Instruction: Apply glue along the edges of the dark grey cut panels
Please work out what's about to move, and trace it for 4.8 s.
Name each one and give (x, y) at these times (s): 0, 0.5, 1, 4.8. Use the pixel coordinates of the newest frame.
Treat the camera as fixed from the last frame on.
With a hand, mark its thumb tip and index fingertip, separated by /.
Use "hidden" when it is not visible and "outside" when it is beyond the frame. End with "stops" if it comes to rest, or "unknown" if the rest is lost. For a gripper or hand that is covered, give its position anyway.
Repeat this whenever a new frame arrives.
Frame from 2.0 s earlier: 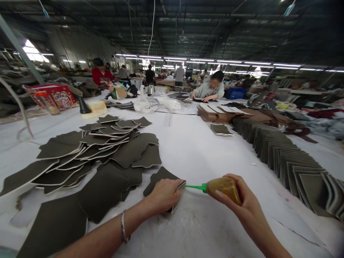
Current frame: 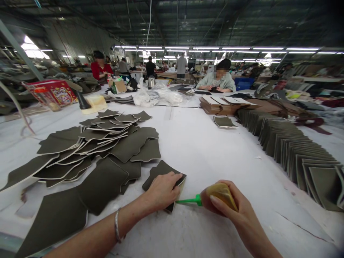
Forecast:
glue bottle with green nozzle: (217, 198) (217, 198) (217, 195) (269, 202)
dark grey cut panel: (164, 183) (163, 183) (164, 182) (227, 122)
dark grey cut panel: (148, 151) (148, 151) (148, 151) (170, 205)
left hand: (176, 186)/(185, 178) (176, 186)/(184, 177) (176, 186)/(185, 178) (161, 194)/(172, 201)
right hand: (213, 191)/(217, 185) (213, 199)/(216, 192) (214, 190)/(218, 182) (279, 205)/(264, 189)

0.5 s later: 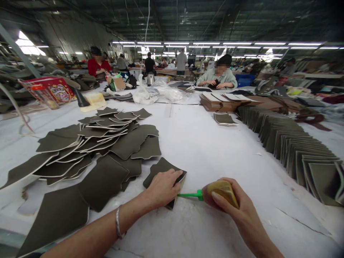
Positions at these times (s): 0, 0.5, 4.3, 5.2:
glue bottle with green nozzle: (218, 194) (218, 192) (271, 198) (270, 209)
dark grey cut panel: (164, 180) (165, 179) (228, 119) (228, 119)
dark grey cut panel: (148, 148) (148, 148) (171, 201) (168, 184)
left hand: (177, 183)/(185, 174) (177, 182)/(185, 175) (162, 191)/(173, 197) (181, 202)/(183, 189)
right hand: (214, 196)/(217, 188) (215, 187)/(219, 179) (281, 201)/(265, 186) (272, 206)/(269, 190)

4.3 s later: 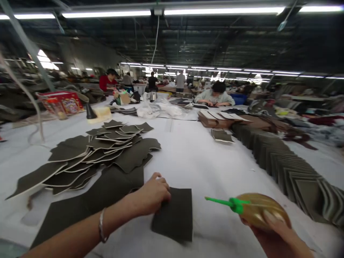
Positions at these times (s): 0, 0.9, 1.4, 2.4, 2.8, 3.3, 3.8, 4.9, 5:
glue bottle with green nozzle: (260, 211) (261, 222) (248, 218) (222, 209) (222, 210) (220, 207) (215, 223) (217, 220) (221, 212)
dark grey cut panel: (174, 213) (171, 197) (170, 195) (167, 195) stops
left hand: (165, 203)/(175, 210) (182, 215)/(184, 203) (180, 214)/(181, 205) (181, 199)/(188, 197) (181, 199)/(187, 198) (181, 199)/(188, 195) stops
right hand: (267, 213)/(256, 200) (261, 217)/(260, 204) (248, 213)/(249, 201) (214, 207)/(225, 194) (215, 204)/(225, 194) (216, 205)/(226, 196) (213, 216)/(219, 204) (214, 217)/(220, 203) (216, 214)/(225, 201)

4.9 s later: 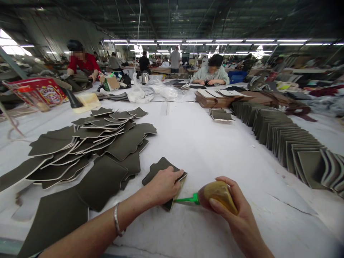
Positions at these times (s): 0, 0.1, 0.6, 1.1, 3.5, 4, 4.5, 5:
glue bottle with green nozzle: (216, 197) (221, 189) (214, 202) (224, 183) hidden hidden (261, 185) (257, 187)
dark grey cut panel: (164, 181) (164, 181) (164, 181) (164, 180) (223, 116) stops
dark grey cut panel: (146, 129) (146, 129) (146, 129) (146, 129) (146, 129) (153, 125) (178, 174) (176, 169)
left hand: (178, 180)/(185, 174) (177, 180)/(185, 174) (178, 181)/(185, 173) (178, 181)/(186, 175) (208, 136)/(205, 130) (155, 125)/(157, 125) (162, 167)/(159, 165) (190, 186)/(188, 176)
right hand: (214, 194)/(220, 180) (216, 191)/(225, 178) (213, 199)/(218, 184) (219, 183)/(228, 170) unknown

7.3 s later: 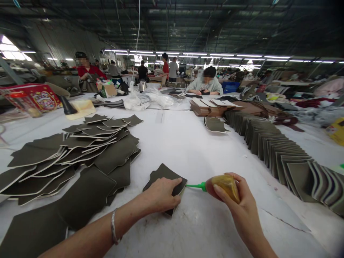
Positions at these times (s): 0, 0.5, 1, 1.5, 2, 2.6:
glue bottle with green nozzle: (222, 188) (215, 205) (218, 202) (217, 204) (220, 194) (223, 186)
right hand: (217, 188)/(226, 179) (213, 197)/(217, 186) (214, 201)/(219, 188) (215, 198)/(219, 186) (217, 191)/(221, 180) (221, 186)/(229, 176)

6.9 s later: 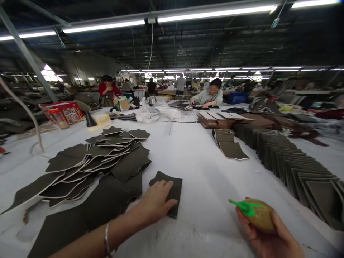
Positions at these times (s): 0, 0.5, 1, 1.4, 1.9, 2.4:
glue bottle with green nozzle: (259, 215) (252, 215) (250, 216) (246, 217) (218, 212) (215, 208)
left hand: (172, 200)/(172, 184) (174, 201)/(173, 192) (177, 202)/(175, 191) (170, 200)/(177, 195) (171, 207)/(180, 199) (174, 208)/(181, 197)
right hand: (269, 209)/(257, 202) (261, 209)/(251, 202) (255, 210)/(247, 203) (252, 214)/(244, 202) (211, 210)/(223, 195) (207, 204)/(222, 195)

